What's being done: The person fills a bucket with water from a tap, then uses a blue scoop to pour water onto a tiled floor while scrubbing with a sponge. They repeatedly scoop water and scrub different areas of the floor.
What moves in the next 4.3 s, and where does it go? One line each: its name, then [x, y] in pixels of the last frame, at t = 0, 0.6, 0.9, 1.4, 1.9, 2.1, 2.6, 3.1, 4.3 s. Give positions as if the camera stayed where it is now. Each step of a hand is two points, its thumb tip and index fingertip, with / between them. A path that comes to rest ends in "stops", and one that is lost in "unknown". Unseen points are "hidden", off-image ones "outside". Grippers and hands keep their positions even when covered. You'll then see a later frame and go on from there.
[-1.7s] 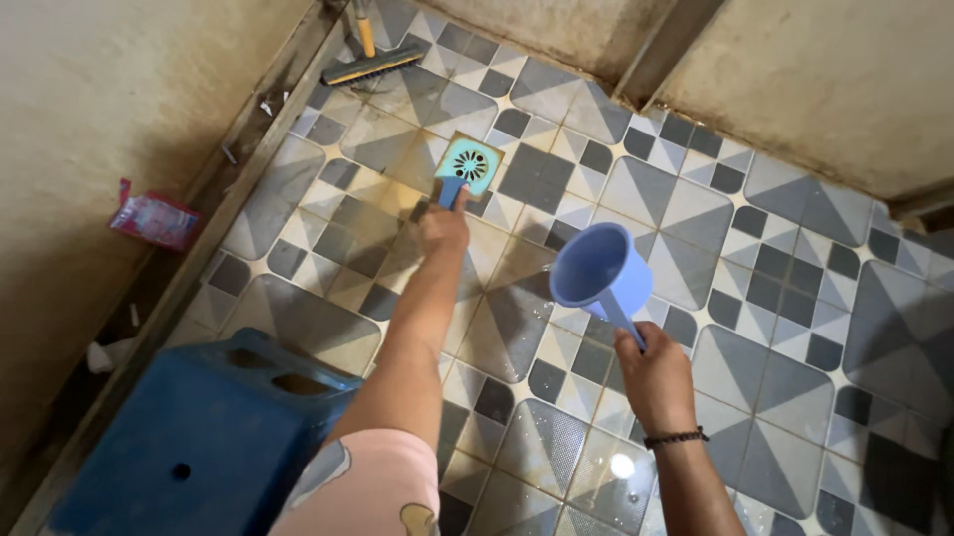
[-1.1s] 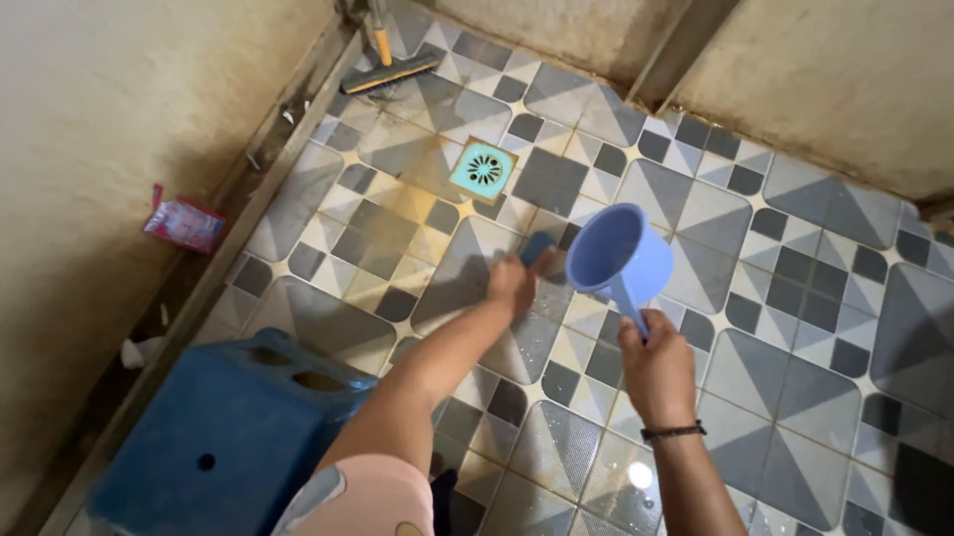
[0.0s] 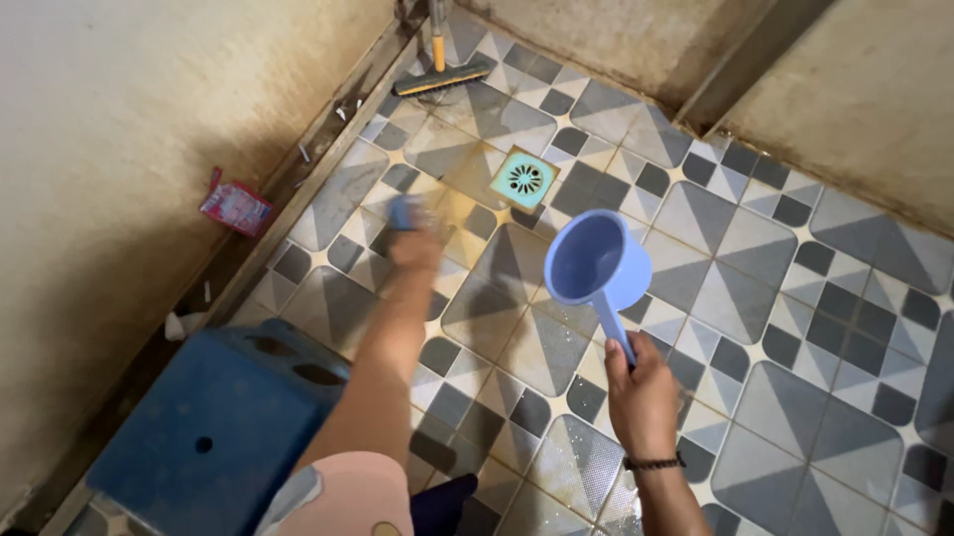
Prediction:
blue plastic water scoop: [598, 264] [634, 262] [655, 274] [691, 289] [686, 300] [781, 295] outside outside outside
small blue scrub brush: [402, 214] [467, 183] [391, 190] [372, 207] [608, 255] [639, 271] [821, 360] [801, 396] [924, 428]
left hand: [419, 231]/[403, 199] [459, 198]/[439, 193] [423, 200]/[402, 176] [466, 203]/[444, 202] [616, 271]/[606, 267] [645, 292]/[629, 286] [824, 393]/[784, 374] [815, 433]/[781, 407] outside
right hand: [612, 337]/[618, 340] [646, 338]/[650, 337] [664, 346]/[669, 346] [694, 358]/[697, 360] [677, 386]/[690, 386] [769, 417]/[774, 414] outside outside outside

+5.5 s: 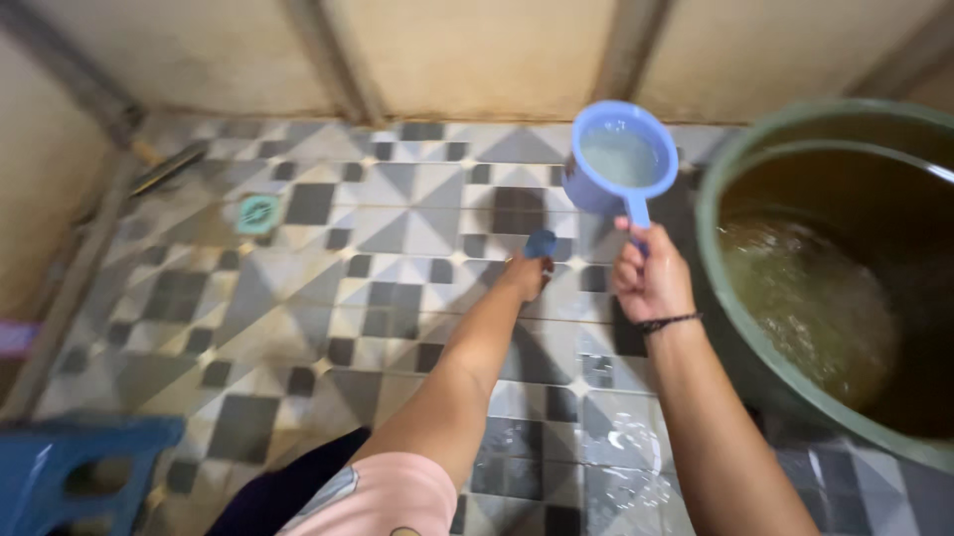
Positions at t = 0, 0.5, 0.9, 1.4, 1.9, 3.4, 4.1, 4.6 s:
blue plastic water scoop: [622, 158] [533, 285] [443, 254] [470, 277] [478, 191] [713, 342] [723, 131] [597, 201]
small blue scrub brush: [540, 247] [374, 312] [328, 285] [318, 284] [379, 257] [615, 320] [601, 215] [510, 213]
left hand: [545, 282]/[549, 271] [384, 308]/[378, 306] [346, 308]/[348, 307] [336, 304]/[339, 302] [396, 279]/[396, 276] [614, 324]/[624, 323] [607, 234]/[588, 201] [514, 244]/[510, 209]
right hand: [641, 228]/[626, 229] [516, 305]/[529, 310] [461, 277]/[456, 285] [434, 299]/[442, 302] [497, 251]/[498, 236] [718, 347]/[717, 350] [741, 220]/[720, 217] [588, 241]/[590, 252]

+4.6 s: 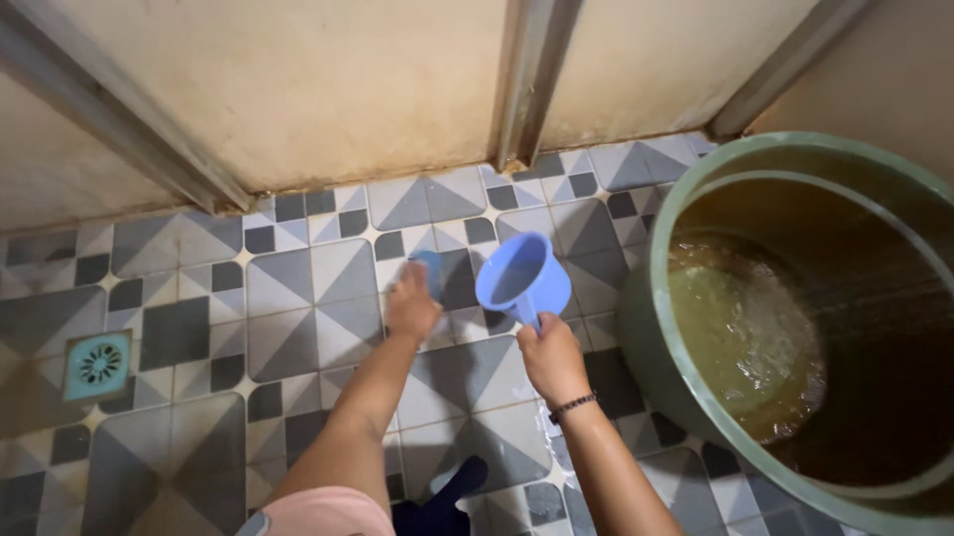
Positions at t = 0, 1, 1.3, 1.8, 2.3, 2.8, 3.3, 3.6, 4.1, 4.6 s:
blue plastic water scoop: [523, 277] [529, 257] [529, 254] [565, 177] [632, 126] [593, 135] [554, 141] [484, 147] [461, 139] [451, 148]
small blue scrub brush: [425, 272] [452, 237] [459, 227] [484, 215] [519, 180] [515, 185] [452, 192] [348, 183] [384, 166] [338, 170]
left hand: [439, 307]/[424, 268] [491, 254]/[492, 228] [479, 258]/[466, 226] [495, 255]/[485, 215] [536, 210]/[522, 168] [523, 216]/[514, 173] [463, 223]/[443, 182] [386, 214]/[360, 200] [375, 184]/[396, 166] [336, 193]/[351, 166]
right hand: [526, 328]/[530, 334] [527, 301]/[537, 299] [541, 300]/[548, 300] [582, 218]/[596, 219] [645, 179]/[655, 181] [615, 183]/[627, 180] [577, 187]/[592, 188] [521, 194]/[537, 196] [498, 185]/[509, 198] [486, 190]/[497, 203]

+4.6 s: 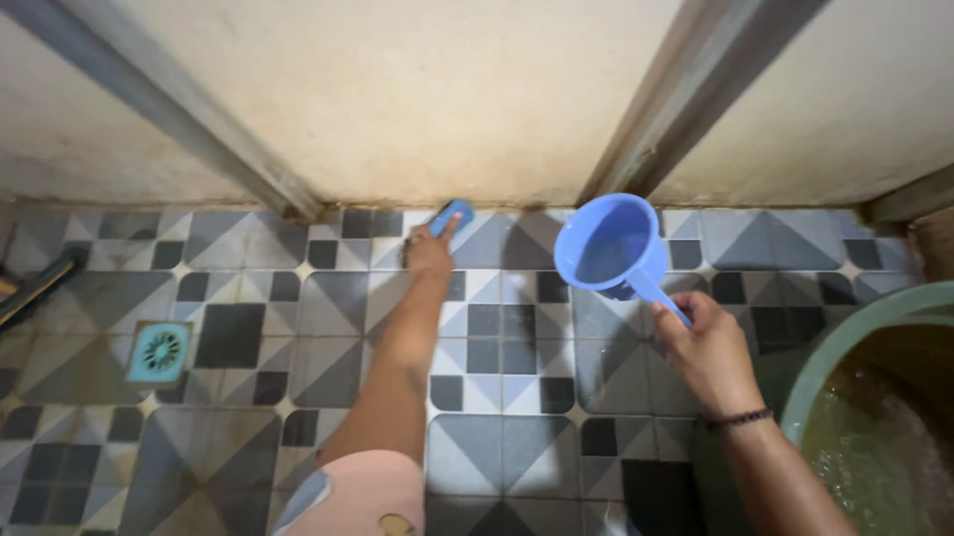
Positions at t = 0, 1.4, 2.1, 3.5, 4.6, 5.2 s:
blue plastic water scoop: [611, 247] [640, 373] [942, 468] outside outside outside
small blue scrub brush: [450, 220] hidden [578, 373] outside hidden outside
left hand: [446, 244]/[463, 216] [594, 342]/[593, 311] [614, 430]/[608, 381] outside outside outside
right hand: [656, 308]/[662, 317] [704, 443]/[692, 420] [876, 494]/[876, 490] outside outside outside

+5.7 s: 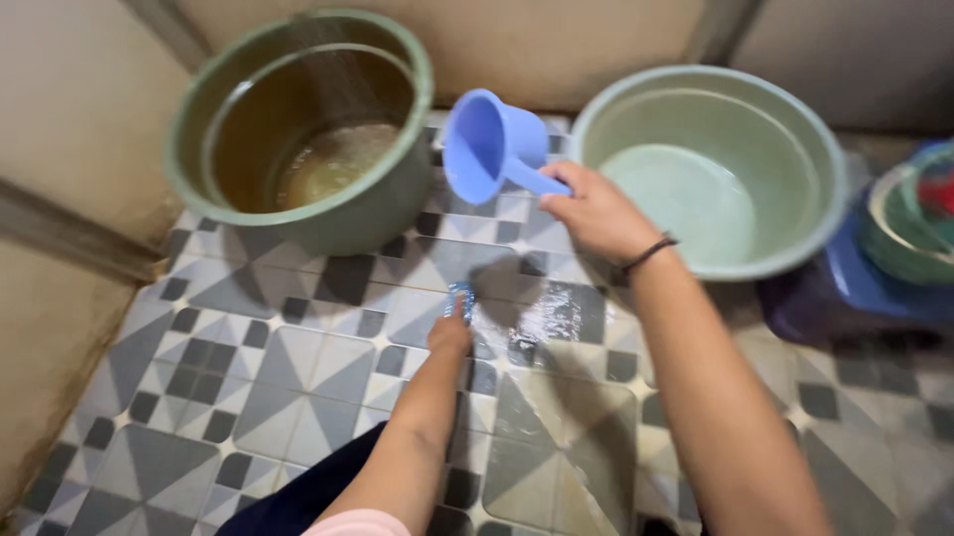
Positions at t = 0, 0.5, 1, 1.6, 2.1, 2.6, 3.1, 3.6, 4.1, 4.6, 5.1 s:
blue plastic water scoop: [495, 146] [356, 130] hidden hidden hidden hidden hidden hidden hidden hidden hidden
small blue scrub brush: [461, 304] [398, 294] [610, 330] [649, 336] stops
red and white detergent bag: [938, 191] [938, 191] [938, 191] outside outside [709, 187] [711, 219] [662, 262] [610, 269] [652, 253] [922, 156]
pale green plastic basin: [707, 173] [707, 173] [707, 173] [707, 173] [645, 156] [543, 130] stops
left hand: [472, 329]/[459, 293] [416, 308]/[389, 286] [615, 352]/[591, 305] [681, 299]/[655, 293] [588, 232]/[582, 234] [644, 270]/[637, 261] [714, 293]/[695, 273] [622, 310]/[611, 279] [596, 327]/[590, 320] [623, 284]/[619, 283] [735, 252]/[756, 260]
right hand: [546, 206]/[539, 192] [395, 192]/[406, 159] [834, 205]/[902, 185] outside outside [812, 250]/[798, 232] [777, 268]/[745, 266] [731, 293]/[723, 271] [686, 299]/[677, 282] [712, 295]/[704, 281] [947, 245]/[944, 227]

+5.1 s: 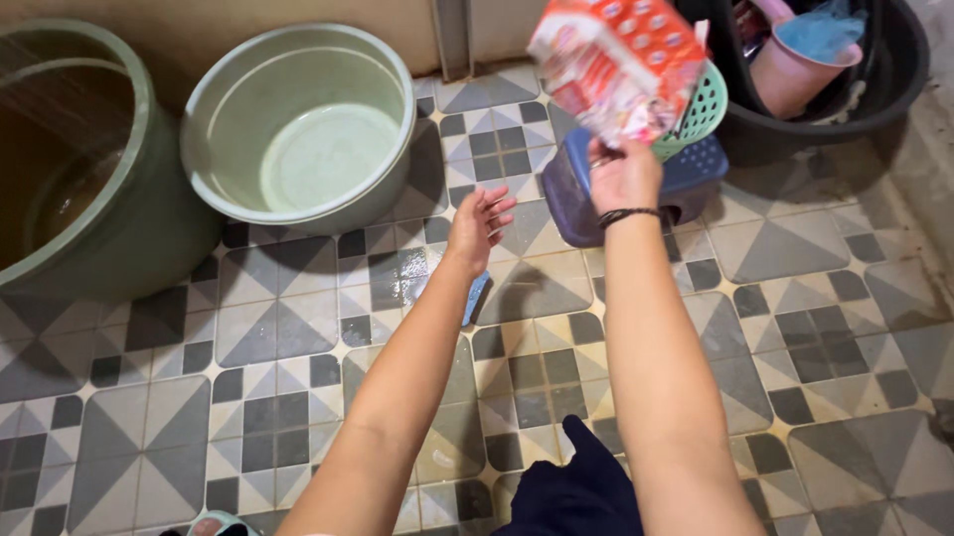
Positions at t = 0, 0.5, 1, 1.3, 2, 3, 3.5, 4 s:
blue plastic water scoop: hidden hidden [174, 167] [174, 167] [185, 184] [95, 193] [36, 118] [359, 233]
red and white detergent bag: [619, 63] [701, 69] stops
large dark green bucket: [72, 164] [72, 164] [72, 164] [72, 164] [33, 145] [51, 132] outside [35, 150]
left hand: [477, 190]/[504, 190] [424, 237]/[425, 241] [88, 211]/[124, 249] outside outside outside outside [319, 260]/[335, 253]
right hand: [620, 135]/[618, 120] [504, 170]/[502, 167] [244, 243]/[250, 218] [80, 206]/[72, 181] [149, 169]/[165, 145] [81, 204]/[85, 208] [17, 143]/[36, 153] [385, 240]/[386, 239]

